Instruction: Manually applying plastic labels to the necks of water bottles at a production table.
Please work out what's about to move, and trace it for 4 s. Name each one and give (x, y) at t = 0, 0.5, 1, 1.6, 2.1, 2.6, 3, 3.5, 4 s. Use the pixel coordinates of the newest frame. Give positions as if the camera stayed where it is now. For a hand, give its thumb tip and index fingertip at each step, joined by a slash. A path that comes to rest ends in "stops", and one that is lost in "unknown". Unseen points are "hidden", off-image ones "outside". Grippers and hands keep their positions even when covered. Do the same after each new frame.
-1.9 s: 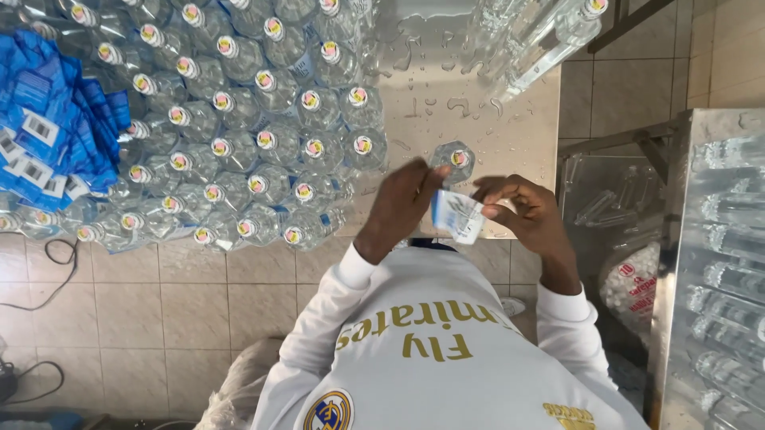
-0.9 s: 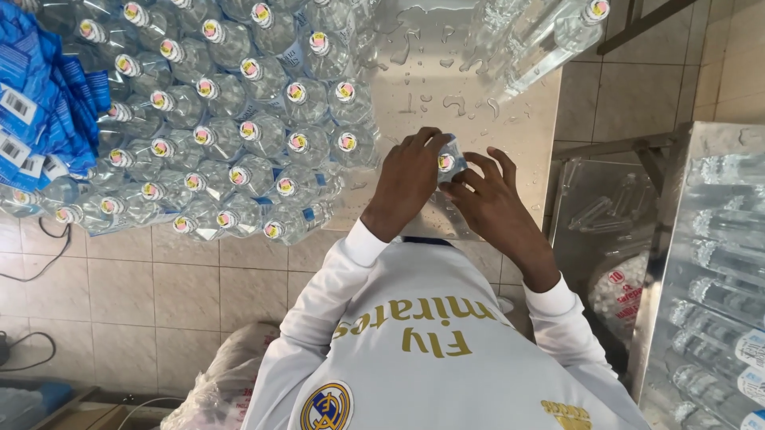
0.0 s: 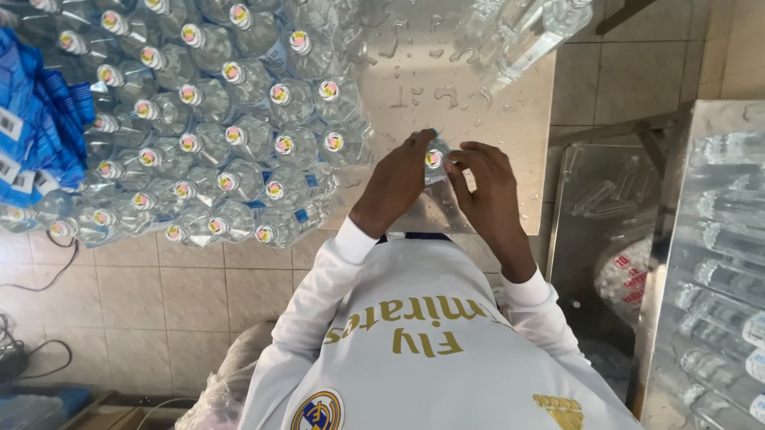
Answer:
blue and white plastic label: (438, 156) (433, 154) (434, 156) (432, 157) (431, 160) (430, 162) (429, 161) (420, 165) (424, 166)
left hand: (417, 163)/(434, 139) (418, 153)/(420, 124) (415, 152)/(417, 131) (412, 160)/(412, 137) (407, 159)/(413, 134) (404, 159)/(413, 135) (408, 163)/(413, 137) (401, 162)/(409, 148) (404, 159)/(405, 155)
right hand: (445, 167)/(449, 162) (450, 164)/(453, 157) (456, 166)/(459, 136) (451, 173)/(458, 144) (453, 176)/(462, 147) (449, 181)/(463, 149) (429, 184)/(467, 149) (417, 191)/(473, 141) (419, 187)/(444, 152)

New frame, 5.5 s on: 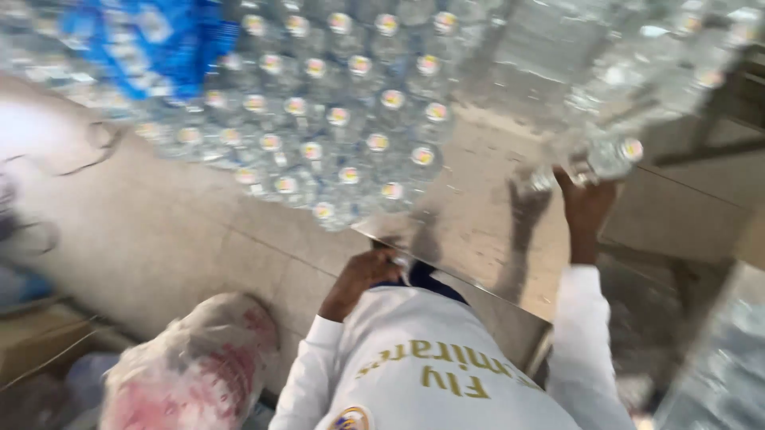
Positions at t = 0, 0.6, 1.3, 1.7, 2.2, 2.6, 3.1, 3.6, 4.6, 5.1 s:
clear water bottle: (588, 166) (498, 220) (510, 215) stops
blue and white plastic label: hidden hidden outside (84, 50) (428, 223) (500, 243) (472, 242) (483, 248) (505, 260) (515, 260)
left hand: (379, 253)/(395, 248) (138, 47)/(126, 17) outside (67, 58)/(75, 38) (391, 200)/(424, 169) (477, 241)/(485, 227) (462, 204)/(476, 213) (500, 210)/(487, 247) (495, 259)/(502, 222) (497, 245)/(512, 218)
right hand: (555, 170)/(601, 156) (473, 237)/(526, 211) (518, 282)/(570, 292) (522, 269)/(532, 271) (423, 229)/(446, 214) (528, 238)/(542, 225) (505, 232)/(500, 225) (477, 239)/(488, 250) (508, 255)/(520, 251) (524, 275)/(524, 274)

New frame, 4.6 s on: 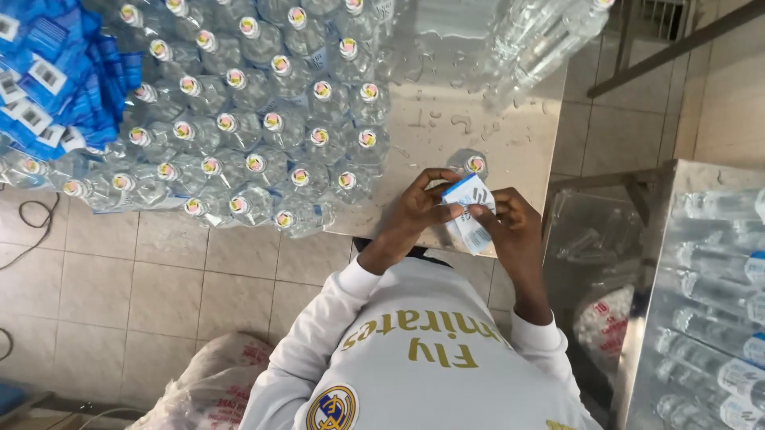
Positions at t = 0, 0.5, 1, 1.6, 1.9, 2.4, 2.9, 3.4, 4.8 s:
blue and white plastic label: (471, 213) (481, 210) (478, 177) (490, 164) (487, 163) (479, 165) (471, 167) stops
left hand: (461, 214)/(458, 178) (461, 202)/(466, 171) (444, 136)/(464, 131) (480, 159)/(486, 123) (468, 138)/(489, 126) (466, 150)/(483, 137) (457, 163)/(467, 139) (457, 156)/(461, 142) (449, 165)/(454, 146)
right hand: (473, 208)/(483, 200) (493, 221)/(493, 220) (483, 198)/(485, 195) (497, 172)/(479, 173) (482, 185)/(484, 180) (472, 191)/(483, 186) (491, 162)/(490, 139) (489, 157)/(483, 139) (494, 153)/(481, 144)

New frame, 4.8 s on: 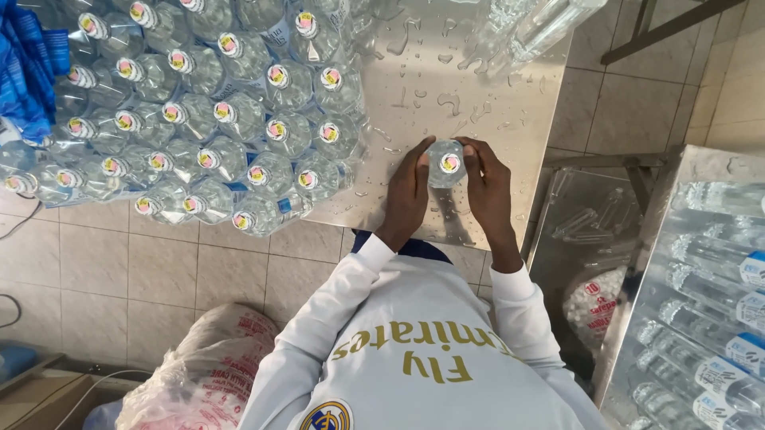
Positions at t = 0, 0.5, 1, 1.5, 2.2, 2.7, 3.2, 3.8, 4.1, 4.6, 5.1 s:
clear water bottle: (446, 164) (443, 167) (442, 167) (438, 168) (427, 169) (415, 172) (406, 178) (293, 217) stops
blue and white plastic label: (445, 165) (441, 167) (437, 166) (425, 167) (419, 166) (417, 167) (414, 172) hidden hidden hidden hidden
clear water bottle: (550, 29) (550, 29) (550, 29) (550, 29) hidden hidden hidden hidden hidden (551, 33) (430, 136)
left hand: (422, 160)/(430, 136) (420, 168)/(427, 140) (416, 173)/(422, 145) (413, 181)/(418, 171) (411, 181)/(409, 178) (407, 182)/(406, 179) (392, 195)/(391, 190) (316, 241)/(319, 228) (301, 245)/(307, 234) (173, 277)/(193, 274) outside
right hand: (471, 148)/(459, 136) (476, 163)/(463, 142) (479, 163)/(464, 144) (479, 162)/(464, 144) (418, 189)/(435, 157) (416, 190)/(448, 154) (415, 200)/(432, 171) (333, 228)/(336, 204) (369, 192)/(375, 186) (547, 5)/(630, 14) (423, 123)/(484, 111)

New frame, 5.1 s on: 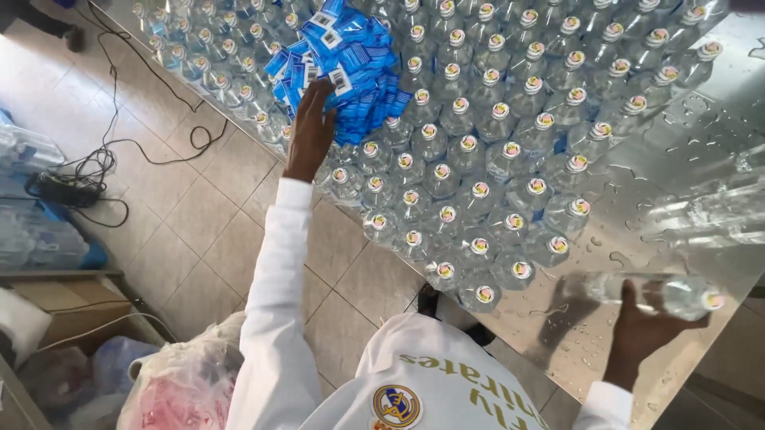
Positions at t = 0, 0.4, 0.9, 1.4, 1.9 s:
clear water bottle: (646, 293) (625, 315) (632, 311) stops
blue and white plastic label: hidden (342, 86) (572, 263) (682, 362) (699, 390)
left hand: (328, 110)/(333, 88) (344, 94)/(343, 91) (539, 246)/(538, 236) (641, 370)/(635, 332) (644, 348)/(654, 348)
right hand: (630, 276)/(708, 299) (595, 305)/(667, 320) (666, 339)/(694, 300) (705, 369)/(724, 378) (764, 429)/(738, 417)

